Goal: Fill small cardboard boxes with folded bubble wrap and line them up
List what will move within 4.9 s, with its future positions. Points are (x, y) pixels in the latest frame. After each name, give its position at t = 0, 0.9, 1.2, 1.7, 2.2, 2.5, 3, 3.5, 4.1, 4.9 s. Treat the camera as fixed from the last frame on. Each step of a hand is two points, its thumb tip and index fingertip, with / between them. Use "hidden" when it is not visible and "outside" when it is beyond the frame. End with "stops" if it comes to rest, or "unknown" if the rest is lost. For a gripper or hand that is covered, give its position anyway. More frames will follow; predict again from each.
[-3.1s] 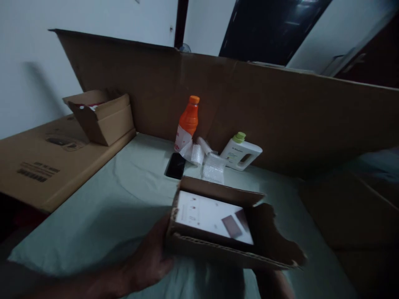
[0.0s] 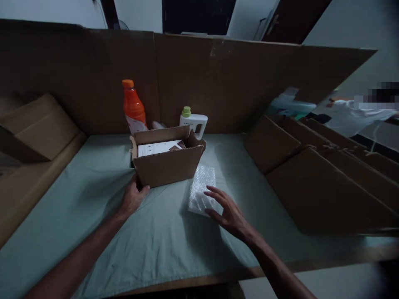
small cardboard box with white package: (167, 159) (175, 156) (173, 158) stops
bubble wrap sheet: (203, 190) (208, 200) (206, 196) (198, 211) (181, 255) (182, 256) (179, 252) (177, 248) (177, 244) (174, 231)
left hand: (150, 184)/(145, 172) (157, 174)/(153, 158) (146, 203)/(144, 183) (181, 238)/(193, 224) (183, 278)/(186, 277) (174, 278)/(182, 274) (173, 283)/(191, 284) (179, 296)/outside (166, 275)/(174, 260) (167, 260)/(169, 242)
right hand: (207, 206)/(204, 190) (192, 171)/(194, 161) (209, 214)/(207, 191) (198, 241)/(191, 233) (203, 226)/(197, 224) (187, 223)/(181, 212) (205, 261)/(191, 253) (197, 284)/(183, 276) (198, 269)/(191, 253) (191, 250)/(182, 245)

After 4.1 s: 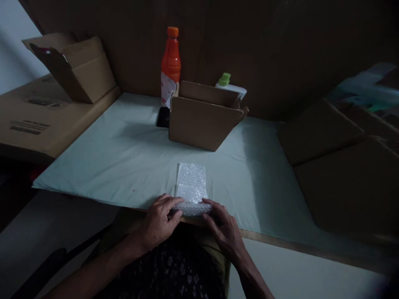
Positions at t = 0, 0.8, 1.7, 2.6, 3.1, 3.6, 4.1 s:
bubble wrap sheet: (191, 191) (190, 180) (190, 172) (194, 188) (196, 199) (194, 195) (236, 152)
left hand: (178, 209)/(186, 201) (181, 198)/(186, 186) (180, 176)/(178, 168) (191, 197)/(198, 189) (191, 202)/(200, 202) (187, 200)/(196, 197) (196, 152)/(197, 159)
right hand: (206, 214)/(202, 202) (202, 200)/(196, 193) (201, 184)/(194, 175) (200, 199)/(200, 192) (196, 200)/(195, 180) (202, 191)/(201, 185) (247, 150)/(246, 148)

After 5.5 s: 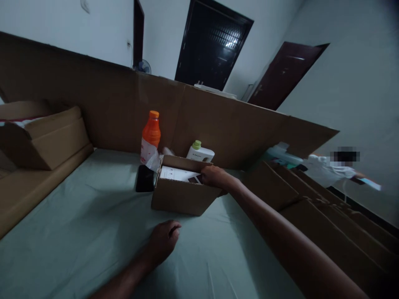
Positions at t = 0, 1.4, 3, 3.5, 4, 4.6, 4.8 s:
small cardboard box with white package: (186, 189) (194, 223) (257, 188) (257, 188) hidden hidden hidden
left hand: (176, 231)/(182, 228) (174, 242)/(164, 216) (244, 221)/(244, 206) outside/(240, 284) outside/(170, 290) (38, 126)/(33, 121) (19, 131)/(18, 130)

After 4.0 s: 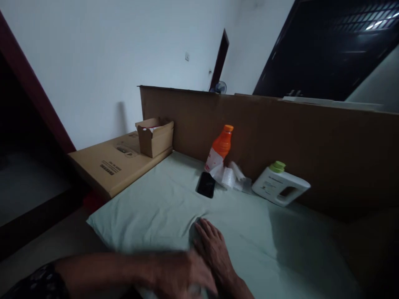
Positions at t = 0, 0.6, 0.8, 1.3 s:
small cardboard box with snack bags: (155, 137) (157, 136) (156, 139) (166, 198)
left hand: outside (156, 133)/(154, 131) (150, 135)/(149, 135) (134, 194)/(131, 197)
right hand: (198, 240)/(193, 224) (190, 226)/(185, 217) (190, 227)/(185, 218) (188, 233)/(191, 208)

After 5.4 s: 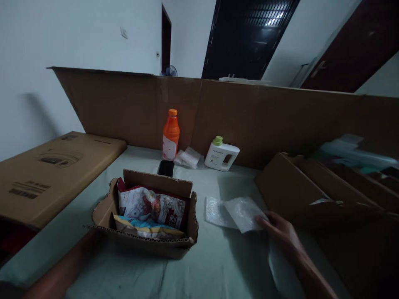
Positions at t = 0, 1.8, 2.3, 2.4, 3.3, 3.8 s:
small cardboard box with snack bags: (148, 216) (150, 229) (164, 220) (170, 217) (199, 199) (199, 168)
bubble wrap strip: (246, 213) (255, 226) stops
right hand: (256, 215)/(256, 218) (172, 193)/(167, 187) unknown

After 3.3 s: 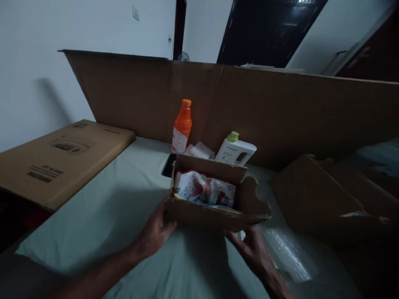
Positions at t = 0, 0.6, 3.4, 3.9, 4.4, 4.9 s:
small cardboard box with snack bags: (212, 199) (212, 166) (208, 173) stops
bubble wrap strip: (240, 236) (240, 236) (240, 236) (232, 232) (184, 240) (215, 257)
bubble wrap strip: (287, 253) (287, 253) (287, 253) (277, 257) (209, 236) (209, 232)
left hand: (176, 218)/(176, 196) (179, 184)/(180, 173) (173, 221)/(174, 216) (182, 228)/(178, 220) (178, 237)/(176, 215) (169, 236)/(164, 213)
right hand: (224, 225)/(226, 220) (216, 191)/(222, 185) (242, 289)/(237, 269) (234, 248)/(233, 251) (231, 241)/(228, 234) (236, 244)/(235, 245)

